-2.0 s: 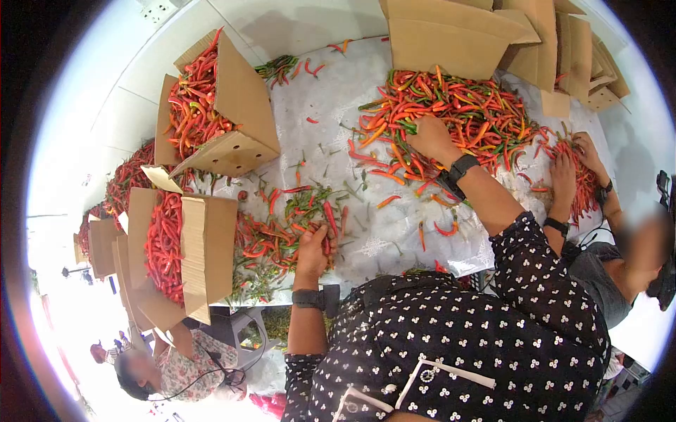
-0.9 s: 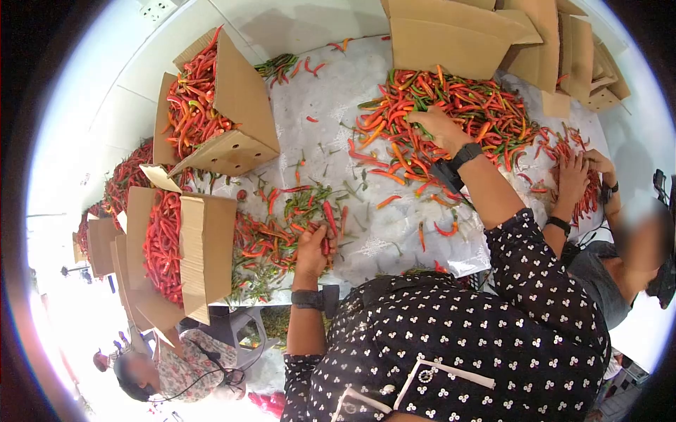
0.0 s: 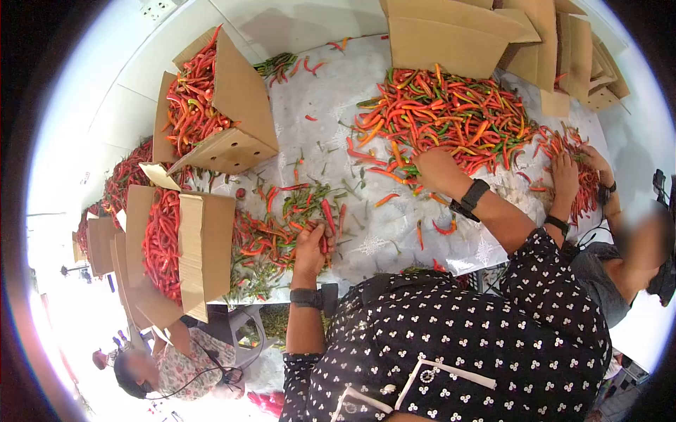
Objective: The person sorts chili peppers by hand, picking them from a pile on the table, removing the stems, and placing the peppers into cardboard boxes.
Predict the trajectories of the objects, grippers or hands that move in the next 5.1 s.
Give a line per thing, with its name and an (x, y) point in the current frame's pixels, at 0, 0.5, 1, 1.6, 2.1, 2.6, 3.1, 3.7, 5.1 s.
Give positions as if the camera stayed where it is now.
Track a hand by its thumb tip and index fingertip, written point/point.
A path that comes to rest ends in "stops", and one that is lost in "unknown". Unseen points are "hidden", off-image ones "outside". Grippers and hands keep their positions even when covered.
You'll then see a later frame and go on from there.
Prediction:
bunch of green chili peppers: (441, 148) (450, 159) (387, 161) (379, 118) (341, 201) (354, 150) (301, 55) hidden hidden
few orange and red chili peppers: (340, 44) (340, 44) (340, 44) (340, 44) (340, 44) (340, 44) (340, 44) (344, 40) (436, 47)
left hand: (322, 224)/(322, 224) (321, 225)/(322, 226) (321, 225)/(323, 228) (319, 224)/(321, 225) (317, 219)/(325, 218) (354, 146)/(359, 140) (318, 66)/(314, 60) (345, 44)/(339, 42) (355, 190)/(359, 181)
right hand: (421, 178)/(426, 170) (438, 146)/(438, 150) (397, 156)/(397, 155) (366, 108)/(366, 112) (338, 208)/(343, 203) (352, 165)/(348, 157) (379, 162)/(377, 161) (380, 166)/(378, 166) (418, 53)/(420, 61)

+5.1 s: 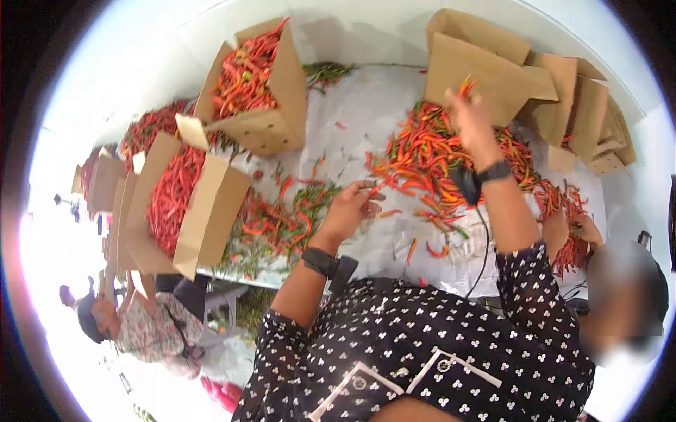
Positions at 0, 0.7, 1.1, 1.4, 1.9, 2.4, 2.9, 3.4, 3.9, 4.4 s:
bunch of red chili peppers: hidden (370, 212) (373, 210) (379, 207) (390, 210) (382, 221) (369, 222) (368, 222) (367, 113) (349, 196)
left hand: (369, 194)/(373, 188) (353, 225)/(356, 226) (362, 231)/(360, 233) (340, 197)/(338, 191) (333, 197)/(330, 194) (347, 210)/(349, 211) (354, 212)/(356, 217) (354, 215)/(362, 220) (299, 201)/(294, 196) (301, 198)/(295, 189)
right hand: (451, 90)/(451, 97) (363, 220)/(364, 222) (367, 216)/(369, 219) (376, 209)/(378, 214) (394, 189)/(378, 200) (379, 211)/(371, 209) (360, 223)/(361, 222) (366, 230)/(365, 227) (356, 111)/(358, 118) (337, 206)/(341, 202)

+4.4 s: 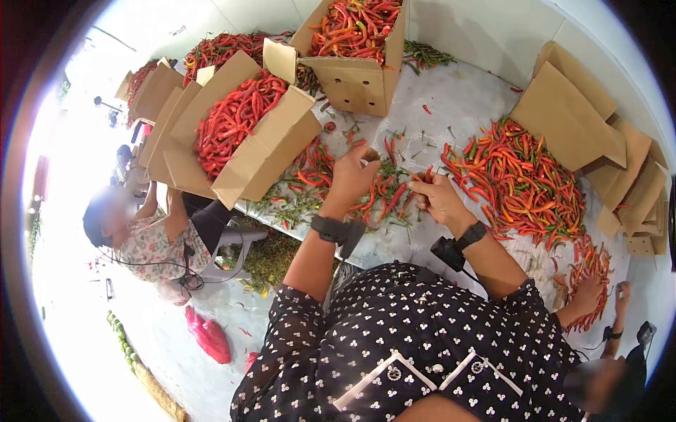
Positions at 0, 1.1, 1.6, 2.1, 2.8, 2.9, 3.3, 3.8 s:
bunch of red chili peppers: (425, 179) (409, 198) (410, 194) (406, 198) (408, 184) (402, 182) stops
left hand: (376, 164)/(372, 153) (337, 196)/(341, 188) (343, 187)/(341, 183) (387, 206)/(386, 207) (363, 177)/(355, 173) (368, 176)/(366, 175) (386, 194)/(387, 179) (383, 187)/(379, 191)
right hand: (411, 185)/(414, 182) (400, 205)/(401, 202) (400, 198)/(403, 198) (398, 201)/(398, 199) (398, 179)/(402, 182) (392, 179)/(394, 181) (386, 184)/(386, 182) (390, 186)/(395, 186)

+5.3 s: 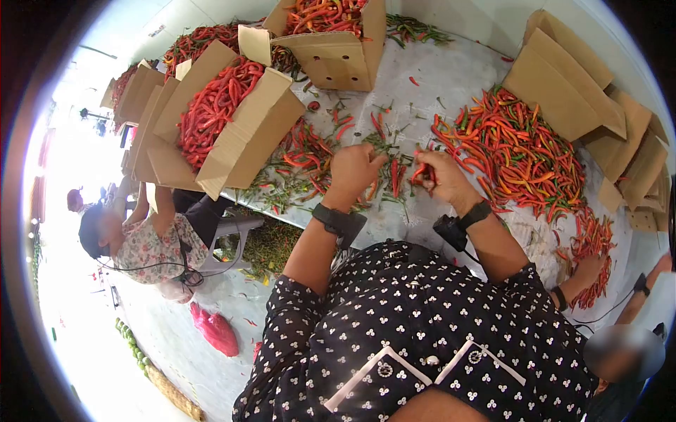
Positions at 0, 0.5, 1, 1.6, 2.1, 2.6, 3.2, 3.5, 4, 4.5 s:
large red chili pepper: hidden hidden hidden hidden hidden hidden hidden hidden (412, 153) (397, 146)
left hand: (382, 159)/(369, 163) (399, 184)/(392, 179) (393, 167)/(398, 169) (381, 136)/(387, 131) (377, 133)/(376, 125) (396, 156)/(395, 162) (367, 146)/(358, 146) (360, 154)/(353, 150) (404, 167)/(395, 158) (397, 159)/(397, 156)
right hand: (417, 158)/(415, 163) (425, 180)/(429, 175) (425, 157)/(421, 161) (424, 154)/(423, 154) (423, 152)/(420, 156) (400, 164)/(401, 166) (423, 155)/(414, 152) (430, 143)/(410, 143) (422, 147)/(408, 148) (420, 151)/(405, 146)

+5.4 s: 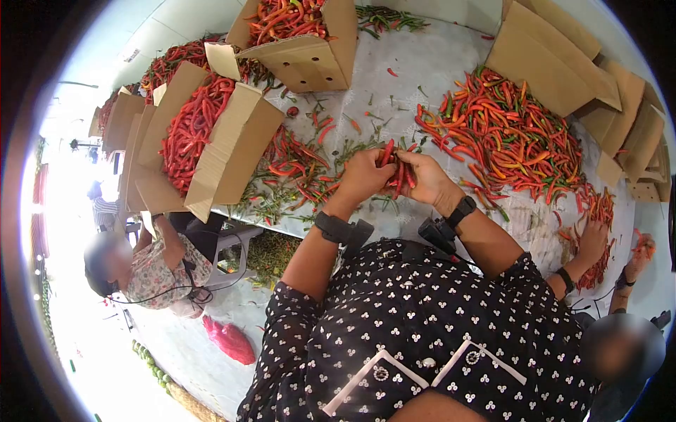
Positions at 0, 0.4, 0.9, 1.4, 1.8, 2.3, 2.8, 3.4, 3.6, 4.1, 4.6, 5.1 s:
bunch of red chili peppers: (402, 174) (408, 171) (400, 160) (401, 170) (408, 171) (398, 160) (392, 154) (358, 163) (344, 150) outside hidden hidden
large red chili pepper: (387, 154) (355, 147) (364, 152) (362, 156) (334, 144) (379, 149) (377, 146) (325, 161) (310, 152) (326, 143) (376, 192) hidden
left hand: (392, 168)/(389, 165) (369, 152)/(370, 150) (371, 154)/(377, 153) (360, 151)/(366, 153) (344, 145)/(348, 143) (387, 163)/(384, 151) (378, 170)/(380, 153) (340, 158)/(340, 164) (325, 146)/(327, 151) (306, 140)/(312, 138) (364, 176)/(366, 171) (312, 161)/(309, 158)
right hand: (399, 152)/(382, 156) (410, 150)/(395, 150) (389, 160)/(389, 154) (387, 172)/(387, 171) (400, 165)/(398, 166) (388, 163)/(389, 161) (379, 157)/(379, 155) (350, 169)/(354, 170) (335, 156)/(340, 159) outside (353, 174)/(348, 171) (387, 170)/(381, 169)

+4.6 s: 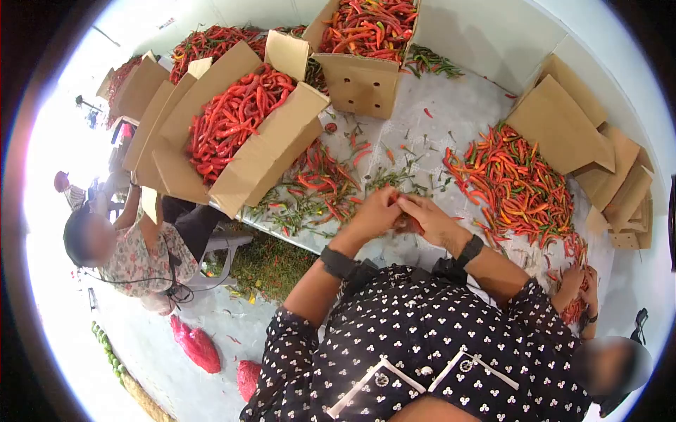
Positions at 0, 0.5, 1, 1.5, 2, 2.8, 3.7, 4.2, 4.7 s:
small bunch of red chili peppers: hidden (427, 213) (429, 211) (434, 200) (438, 196) (436, 197) (435, 199) (434, 199) (431, 203)
thin orange chili pepper: hidden hidden hidden (394, 192) (414, 217) (418, 177) (418, 180) stops
left hand: (399, 204)/(400, 200) (351, 181)/(345, 177) (371, 173)/(366, 173) (395, 188)/(396, 191) (414, 217)/(413, 222) (375, 177)/(366, 173) (380, 208)/(375, 202) (390, 194)/(390, 196) (413, 197)/(404, 204)
right hand: (401, 200)/(392, 197) (419, 202)/(413, 200) (423, 203)/(414, 198) (426, 198)/(428, 199) (427, 193)/(427, 196) (428, 190)/(424, 191) (427, 193)/(425, 193) (425, 197)/(426, 196) (418, 209)/(417, 208)

